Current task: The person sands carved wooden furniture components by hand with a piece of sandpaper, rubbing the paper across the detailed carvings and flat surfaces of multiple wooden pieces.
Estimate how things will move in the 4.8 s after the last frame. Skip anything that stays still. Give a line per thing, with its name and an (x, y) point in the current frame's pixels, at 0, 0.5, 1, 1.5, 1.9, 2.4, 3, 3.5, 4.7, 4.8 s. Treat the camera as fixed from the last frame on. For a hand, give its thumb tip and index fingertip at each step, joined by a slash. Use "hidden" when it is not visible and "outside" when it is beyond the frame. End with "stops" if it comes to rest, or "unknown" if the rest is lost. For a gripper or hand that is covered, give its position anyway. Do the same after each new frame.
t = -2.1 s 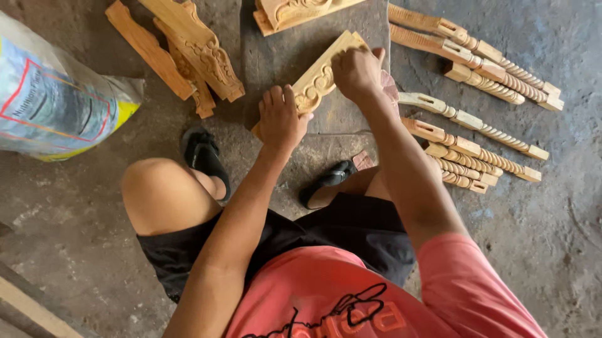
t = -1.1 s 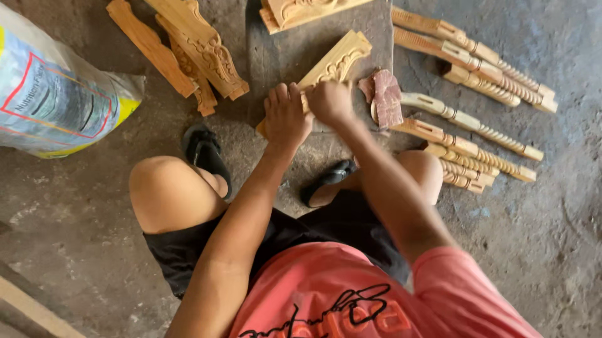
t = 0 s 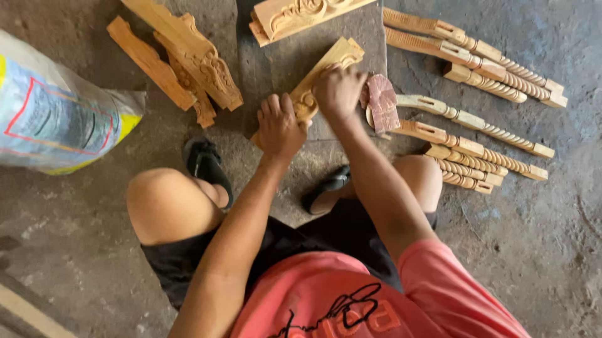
carved wooden rail, pale yellow: (309, 92) (285, 100) (297, 112) (290, 80) (280, 91) (307, 99) (311, 93) (315, 95) (118, 42) (130, 32)
small folded piece of sandpaper: hidden (401, 121) (387, 125) (398, 117) (391, 120) hidden hidden hidden (327, 104) (333, 99)
left hand: (309, 122)/(287, 98) (275, 142)/(258, 129) (320, 169)/(324, 172) (338, 119)/(344, 116) (285, 127)/(264, 93) (303, 154)/(286, 147) (296, 145)/(286, 140) (290, 154)/(277, 145) (157, 59)/(148, 81) (183, 46)/(145, 49)
right hand: (326, 74)/(331, 83) (395, 123)/(393, 130) (380, 124)/(377, 143) (401, 118)/(387, 113) (380, 124)/(379, 108) (321, 104)/(325, 99) (304, 104)/(306, 112) (294, 140)/(298, 141) (322, 116)/(323, 104) (325, 112)/(327, 98)

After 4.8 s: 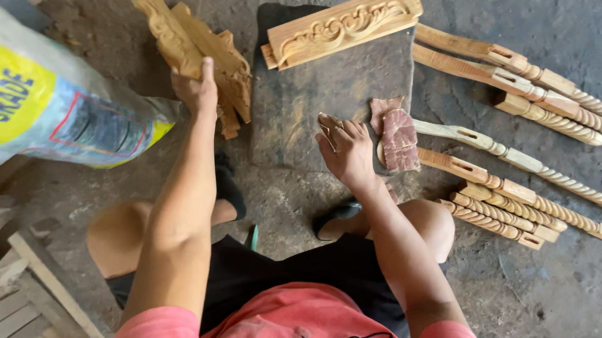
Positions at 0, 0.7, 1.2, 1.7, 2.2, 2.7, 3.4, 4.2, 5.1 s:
carved wooden rail, pale yellow: (177, 42) (215, 49) stops
carved wooden rail, orange-brown: (224, 61) (287, 88) (278, 130) (272, 123) (270, 126) (270, 119) (272, 119) (265, 126) (264, 119)
small folded piece of sandpaper: (328, 125) (348, 125) (369, 141) (340, 142) (315, 143) (293, 144) (291, 148) (296, 177) (284, 138)
left hand: (208, 59)/(178, 61) (288, 140)/(262, 131) (274, 127)/(254, 122) (275, 96)/(221, 84) (277, 98)/(227, 79) (280, 100)/(231, 80) (284, 102)/(235, 77) (270, 98)/(218, 77) (259, 98)/(218, 83)
right hand: (319, 137)/(322, 123) (343, 138)/(344, 119) (364, 146)/(363, 136) (304, 172)/(308, 156) (283, 185)/(294, 163) (271, 160)/(296, 138) (276, 167)/(298, 141) (281, 185)/(302, 153) (273, 150)/(293, 126)

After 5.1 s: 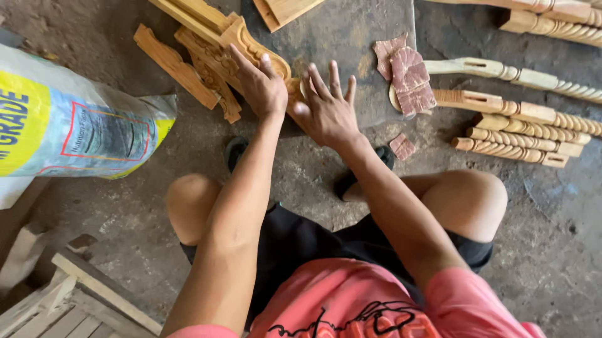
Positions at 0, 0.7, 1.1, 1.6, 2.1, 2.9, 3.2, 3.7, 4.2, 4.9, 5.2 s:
carved wooden rail, orange-brown: (277, 73) (290, 85) (295, 78) (301, 68) (292, 82) (303, 84) (303, 87) (295, 84) (302, 87) (303, 82) (304, 81)
small folded piece of sandpaper: (305, 88) (367, 113) (362, 116) (343, 118) (363, 101) hidden hidden hidden (331, 91) hidden hidden
left hand: (268, 51)/(222, 42) (272, 52)/(233, 37) (302, 116)/(324, 68) (341, 113)/(344, 122) (295, 56)/(266, 38) (295, 65)/(290, 40) (295, 66)/(293, 41) (299, 63)/(294, 38) (296, 69)/(294, 45) (296, 67)/(293, 43) (297, 63)/(294, 38)
right hand: (297, 103)/(311, 74) (350, 136)/(367, 102) (354, 127)/(359, 111) (351, 127)/(347, 109) (355, 100)/(351, 99) (339, 88)/(357, 95) (334, 98)/(337, 101) (306, 95)/(323, 98) (331, 97)/(341, 107) (336, 108)/(335, 108) (327, 109)/(329, 89)

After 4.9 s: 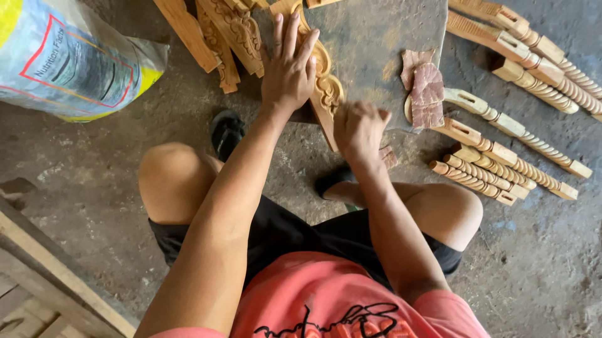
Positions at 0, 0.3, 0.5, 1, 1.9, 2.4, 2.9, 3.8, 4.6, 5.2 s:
carved wooden rail, orange-brown: (318, 75) (321, 76) (319, 73) (322, 76) (316, 69) (319, 71) (334, 84) (326, 88) (315, 72) (319, 80)
left hand: (309, 58)/(313, 32) (312, 54)/(317, 27) (310, 58)/(316, 30) (308, 63)/(313, 34) (306, 61)/(311, 34) (303, 57)/(308, 30) (313, 62)/(318, 32) (309, 61)/(308, 35) (300, 60)/(300, 29) (301, 60)/(301, 30)
right hand: (339, 110)/(337, 109) (332, 109)/(338, 89) (327, 94)/(333, 80) (330, 103)/(344, 80) (318, 90)/(329, 73) (315, 110)/(332, 81) (314, 113)/(343, 82) (330, 132)/(340, 110) (329, 98)/(328, 89) (339, 108)/(341, 92)

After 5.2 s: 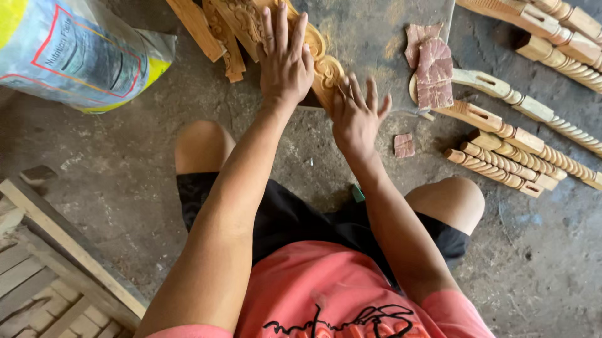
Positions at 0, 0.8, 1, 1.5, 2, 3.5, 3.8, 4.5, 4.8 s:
carved wooden rail, orange-brown: (318, 64) (313, 67) (310, 58) (307, 53) (312, 52) (320, 66) (316, 57) (314, 52) (315, 52)
small folded piece of sandpaper: (342, 86) (328, 77) (324, 74) hidden hidden hidden hidden hidden (341, 114)
left hand: (303, 44)/(301, 13) (304, 44)/(297, 16) (301, 45)/(295, 16) (298, 40)/(291, 11) (301, 39)/(293, 10) (308, 44)/(302, 14) (306, 44)/(301, 15) (305, 40)/(300, 10) (308, 34)/outside
right hand: (340, 92)/(344, 76) (335, 55)/(335, 40) (324, 90)/(318, 64) (319, 65)/(323, 39) (316, 84)/(313, 63) (352, 92)/(348, 92) (336, 94)/(331, 89) (320, 89)/(322, 76) (338, 130)/(339, 113)

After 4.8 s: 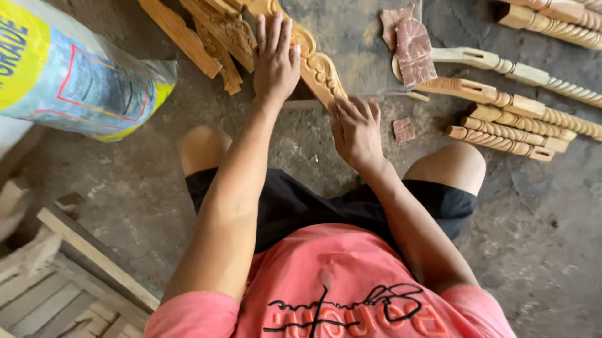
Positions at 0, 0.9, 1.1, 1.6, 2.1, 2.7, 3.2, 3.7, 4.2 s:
carved wooden rail, orange-brown: (306, 58) (311, 61) (307, 61) (312, 64) (281, 65) (283, 73) (283, 78) (288, 83) (292, 77)
small folded piece of sandpaper: (336, 105) (368, 129) (368, 130) (385, 122) (370, 119) (354, 119) (318, 113) (307, 105) (321, 119)
left hand: (297, 44)/(286, 16) (312, 109)/(326, 68) (297, 93)/(332, 63) (321, 87)/(324, 54) (273, 30)/(247, 47) (268, 33)/(223, 32) (277, 40)/(267, 51) (282, 39)/(269, 55) (284, 44)/(259, 48)
right hand: (336, 120)/(334, 105) (362, 137)/(370, 137) (362, 138)/(365, 134) (379, 131)/(381, 114) (365, 126)/(365, 114) (356, 118)/(356, 110) (306, 109)/(319, 109) (304, 103)/(307, 98) (309, 114)/(318, 113)

